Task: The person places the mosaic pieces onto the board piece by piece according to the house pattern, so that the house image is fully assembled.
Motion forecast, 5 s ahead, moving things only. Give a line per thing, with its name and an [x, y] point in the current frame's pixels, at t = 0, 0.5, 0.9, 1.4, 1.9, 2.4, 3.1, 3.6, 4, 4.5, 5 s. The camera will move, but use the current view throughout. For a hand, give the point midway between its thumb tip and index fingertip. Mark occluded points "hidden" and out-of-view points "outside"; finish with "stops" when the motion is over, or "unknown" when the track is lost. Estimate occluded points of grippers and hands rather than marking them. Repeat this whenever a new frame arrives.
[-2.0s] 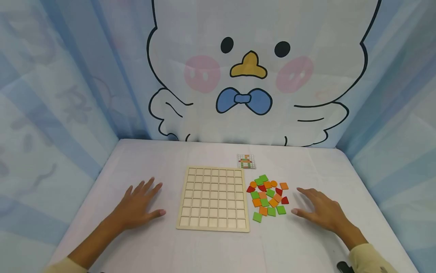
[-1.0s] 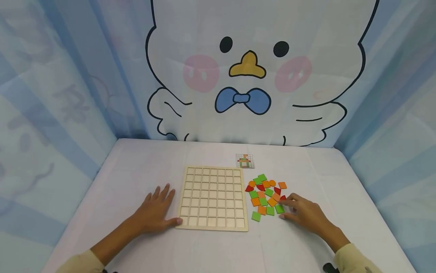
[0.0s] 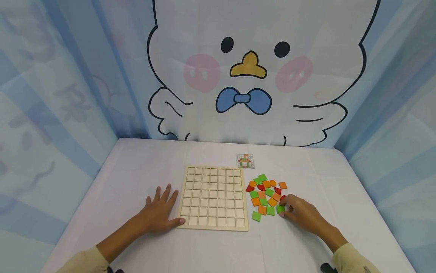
green square tile: [280, 209] [280, 211] [281, 210] [277, 207] [263, 207] [242, 210] [214, 216] [203, 218] [198, 220] [195, 218] [193, 220]
right hand: [279, 210] [281, 209] [280, 208] [276, 205] [263, 207] [243, 209] [216, 216] [205, 217] [200, 219] [197, 218] [196, 219]

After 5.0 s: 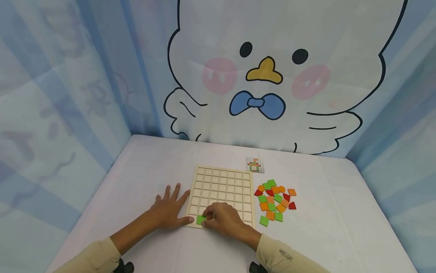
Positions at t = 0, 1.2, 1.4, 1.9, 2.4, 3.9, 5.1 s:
right hand: [204, 219] [210, 218] [219, 216] [247, 213] [260, 218] [264, 220] [260, 218]

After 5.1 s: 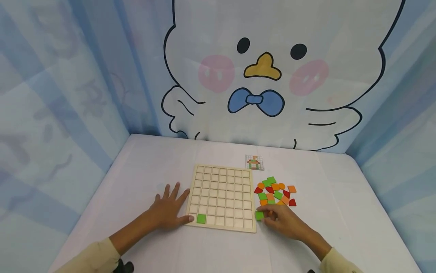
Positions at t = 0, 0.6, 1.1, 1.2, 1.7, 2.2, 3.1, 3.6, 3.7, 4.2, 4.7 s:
green square tile: [260, 215] [250, 210] [240, 209] [238, 209] [226, 207] [216, 208] [205, 209] stops
right hand: [260, 215] [250, 210] [241, 209] [239, 208] [228, 206] [217, 208] [207, 208] stops

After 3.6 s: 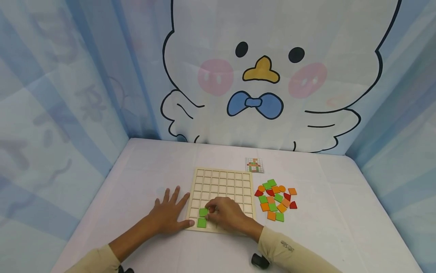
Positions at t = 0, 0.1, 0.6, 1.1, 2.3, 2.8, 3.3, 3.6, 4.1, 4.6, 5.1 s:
right hand: [207, 212] [207, 212] [206, 212] [206, 212] [246, 207] [271, 211] [276, 215] [278, 216] stops

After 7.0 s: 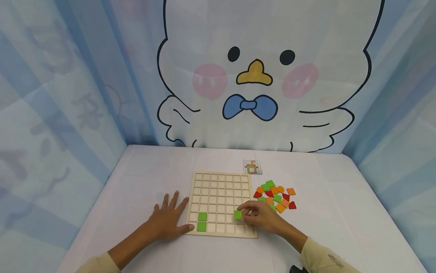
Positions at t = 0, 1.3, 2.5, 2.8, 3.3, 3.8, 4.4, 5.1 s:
green square tile: [238, 215] [211, 210] [204, 208] stops
right hand: [240, 213] [213, 210] [206, 207] [205, 207] [205, 207] [205, 206] [210, 203] [240, 197]

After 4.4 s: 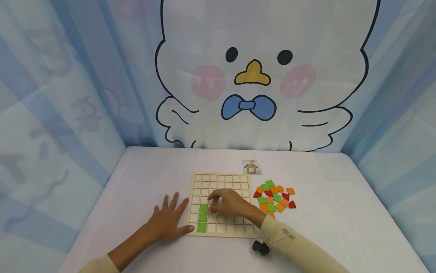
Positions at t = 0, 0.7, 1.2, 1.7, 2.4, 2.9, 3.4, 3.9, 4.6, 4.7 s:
right hand: [210, 204] [240, 197] [260, 199] [270, 207] [276, 215] [276, 216] [272, 217] stops

